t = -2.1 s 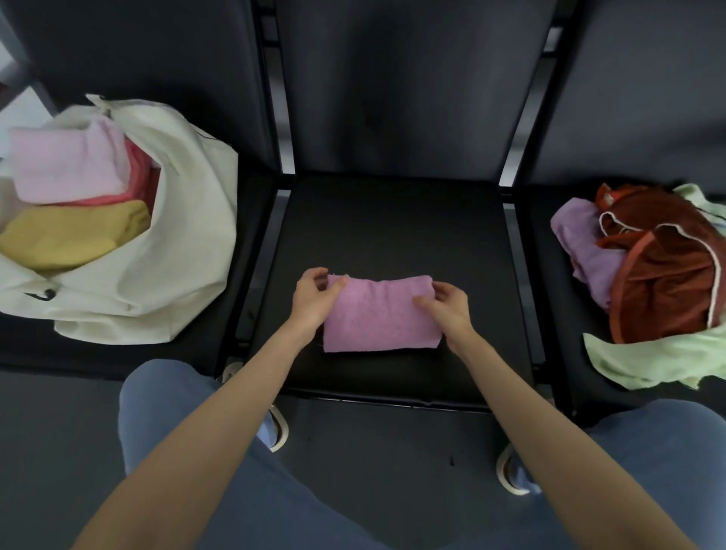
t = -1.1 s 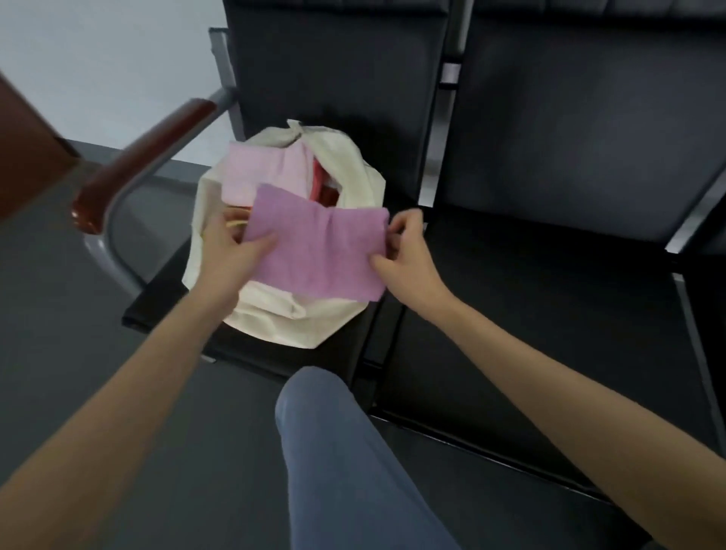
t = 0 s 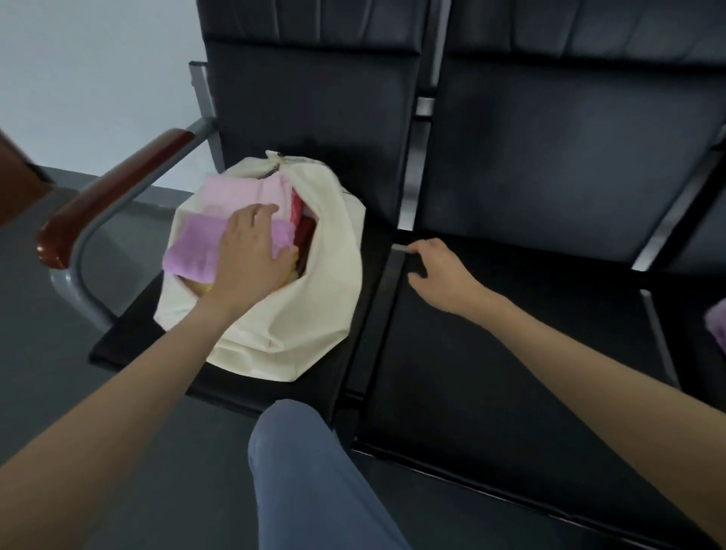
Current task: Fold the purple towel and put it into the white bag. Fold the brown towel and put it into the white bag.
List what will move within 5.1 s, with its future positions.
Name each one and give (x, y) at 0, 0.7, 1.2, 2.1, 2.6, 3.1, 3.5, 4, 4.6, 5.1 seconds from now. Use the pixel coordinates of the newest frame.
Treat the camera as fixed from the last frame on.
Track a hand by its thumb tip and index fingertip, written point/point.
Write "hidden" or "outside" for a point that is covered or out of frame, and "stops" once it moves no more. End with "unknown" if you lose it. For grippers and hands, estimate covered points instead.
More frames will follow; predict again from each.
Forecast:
brown towel with orange border: outside outside outside outside (725, 365) (557, 414) (537, 412) (547, 408) (607, 450) (581, 442)
left hand: (283, 248)/(273, 212) (707, 365)/(712, 322) outside outside (637, 274)/(624, 267) (436, 432)/(441, 435) (458, 323)/(444, 323) (502, 308)/(496, 308) (637, 401)/(641, 395) (473, 438)/(480, 439)
right hand: (407, 271)/(406, 244) outside outside outside outside (666, 464)/(647, 453) (616, 429)/(622, 421) (611, 415)/(610, 408) (658, 412)/(661, 389) (704, 421)/(703, 408)

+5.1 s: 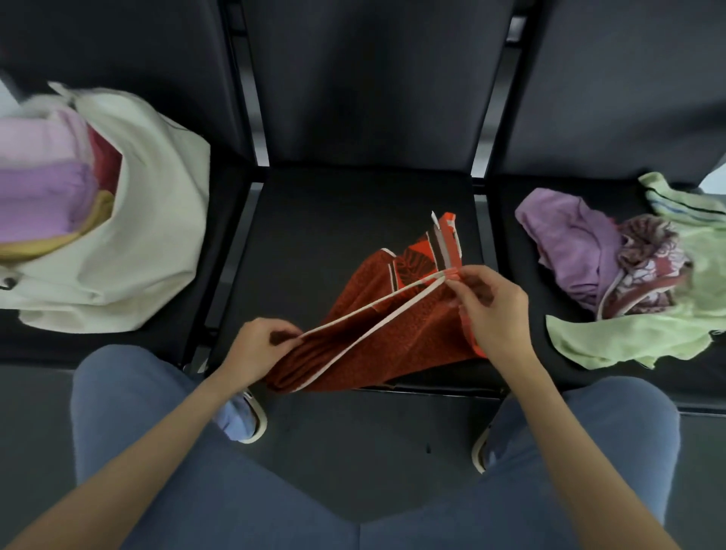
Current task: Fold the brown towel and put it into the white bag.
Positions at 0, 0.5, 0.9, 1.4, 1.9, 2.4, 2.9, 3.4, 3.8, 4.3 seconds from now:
brown towel with orange border: (380, 323) (391, 326) (413, 301) (393, 270) (393, 135) (352, 285) (341, 296) (338, 287) (341, 289) (363, 303)
left hand: (301, 342)/(306, 340) (291, 381)/(301, 375) (258, 293)/(260, 281) (140, 44)/(171, 40) outside (226, 330)/(247, 333) (378, 391)/(385, 344) (419, 341)/(412, 340) (390, 353)/(388, 356) (385, 374)/(387, 381)
right hand: (449, 282)/(448, 272) (472, 275)/(470, 272) (570, 226)/(561, 226) (656, 136)/(644, 143) (589, 72)/(586, 84) (444, 339)/(445, 340) (429, 360)/(432, 356) (462, 290)/(457, 307) (440, 251)/(452, 252) (435, 224)/(446, 219)

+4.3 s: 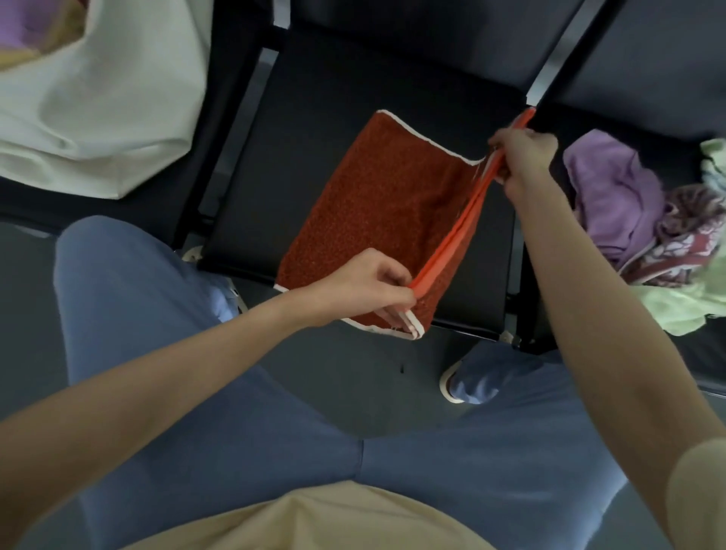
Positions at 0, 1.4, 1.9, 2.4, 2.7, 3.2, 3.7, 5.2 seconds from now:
brown towel with orange border: (391, 221) (365, 223) (379, 240) (383, 211) (382, 208) (380, 220) (379, 252) outside
left hand: (407, 301)/(407, 308) (296, 274)/(280, 276) (305, 271)/(318, 271) (329, 204)/(338, 210) (342, 250)/(352, 225) (328, 271)/(330, 259) (335, 209)/(333, 203) outside
right hand: (488, 145)/(506, 141) (372, 295)/(379, 307) (416, 297)/(411, 286) (420, 235)/(423, 232) (387, 266)/(405, 217) (403, 279)/(393, 250) (407, 255)/(419, 240) outside

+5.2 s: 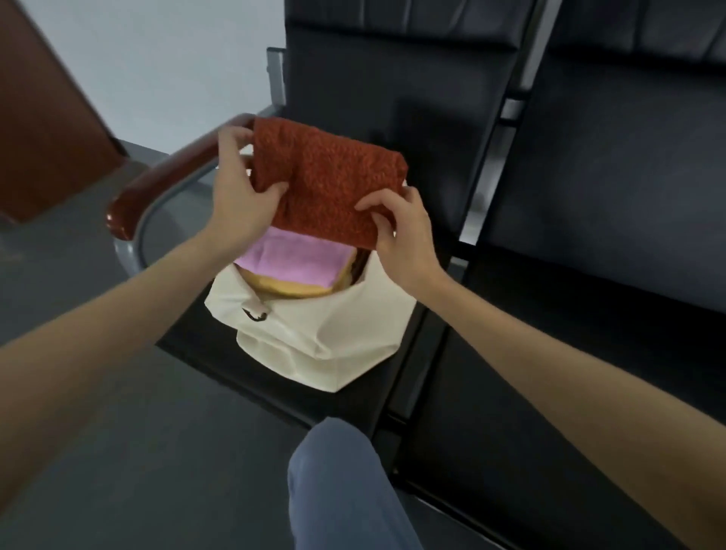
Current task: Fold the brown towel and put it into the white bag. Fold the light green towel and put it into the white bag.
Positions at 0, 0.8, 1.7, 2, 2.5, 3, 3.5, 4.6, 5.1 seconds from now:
left hand: (283, 185)/(257, 143) (286, 195)/(273, 160) outside outside outside outside outside (686, 541)/(696, 475) (613, 397)/(615, 395)
right hand: (381, 217)/(361, 214) (359, 215)/(340, 202) outside outside outside outside outside outside/(725, 516) outside

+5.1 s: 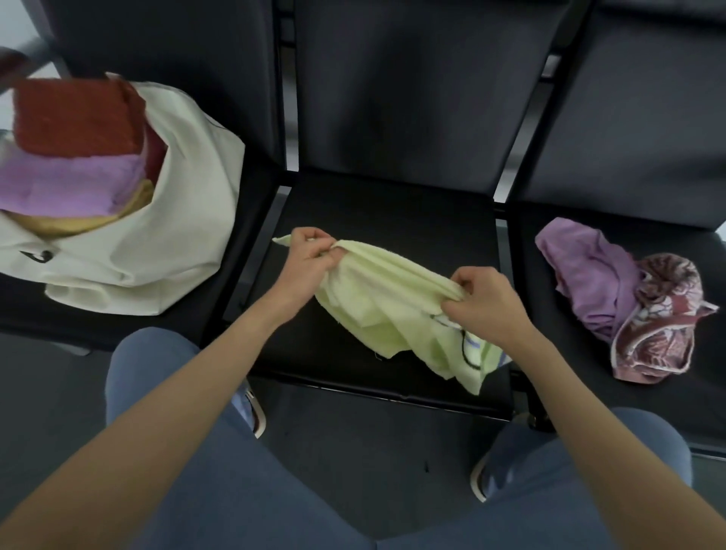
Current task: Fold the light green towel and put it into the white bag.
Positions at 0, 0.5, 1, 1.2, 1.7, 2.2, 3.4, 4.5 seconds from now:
light green striped towel: (391, 306) (374, 324) (370, 326) (369, 326) (384, 339) (393, 340) (421, 333) (407, 226)
left hand: (342, 247)/(344, 246) (303, 340)/(305, 339) (255, 298)/(251, 309) (257, 294)/(256, 299) (386, 292)/(389, 286) (405, 316)/(409, 311) (289, 309)/(288, 315) (271, 19)/(292, 24)
right hand: (447, 306)/(444, 302) (446, 322)/(447, 319) (408, 333)/(403, 329) (412, 335)/(408, 337) (410, 321)/(411, 312) (416, 324)/(413, 314) (544, 286)/(546, 276) (612, 157)/(615, 152)

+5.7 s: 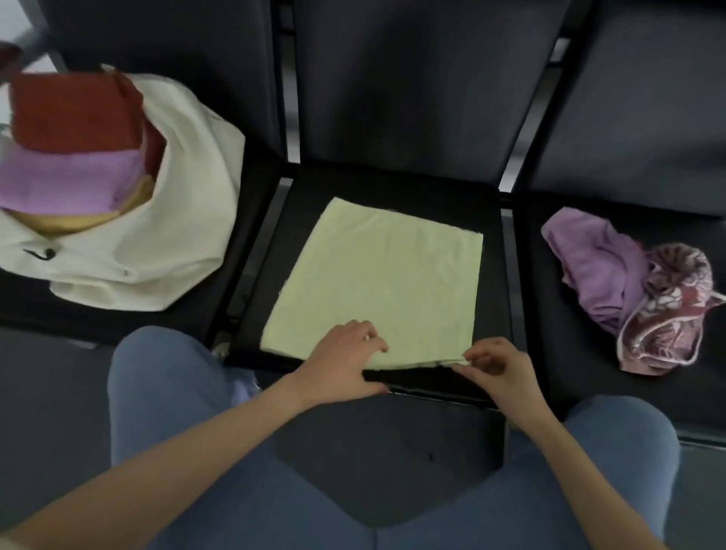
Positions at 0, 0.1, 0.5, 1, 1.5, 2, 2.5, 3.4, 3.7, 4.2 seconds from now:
light green striped towel: (380, 284) (379, 284) (377, 282) (379, 284) (392, 293) (365, 293) (364, 290) (376, 320) (377, 309) (376, 303)
left hand: (391, 382)/(387, 345) (428, 386)/(423, 349) (443, 369)/(444, 356) (429, 368)/(431, 373) (425, 372)/(419, 374) (320, 342)/(311, 341) (308, 334)/(291, 334) (320, 363)/(325, 360) (329, 309)/(337, 310) (343, 348)/(348, 342)
right hand: (456, 370)/(461, 358) (455, 374)/(459, 359) (470, 297)/(471, 306) (474, 246)/(486, 249) (484, 212)/(494, 217) (380, 203)/(382, 207) (394, 284)/(400, 279) (421, 374)/(416, 373) (420, 325)/(412, 323) (398, 366)/(396, 333)

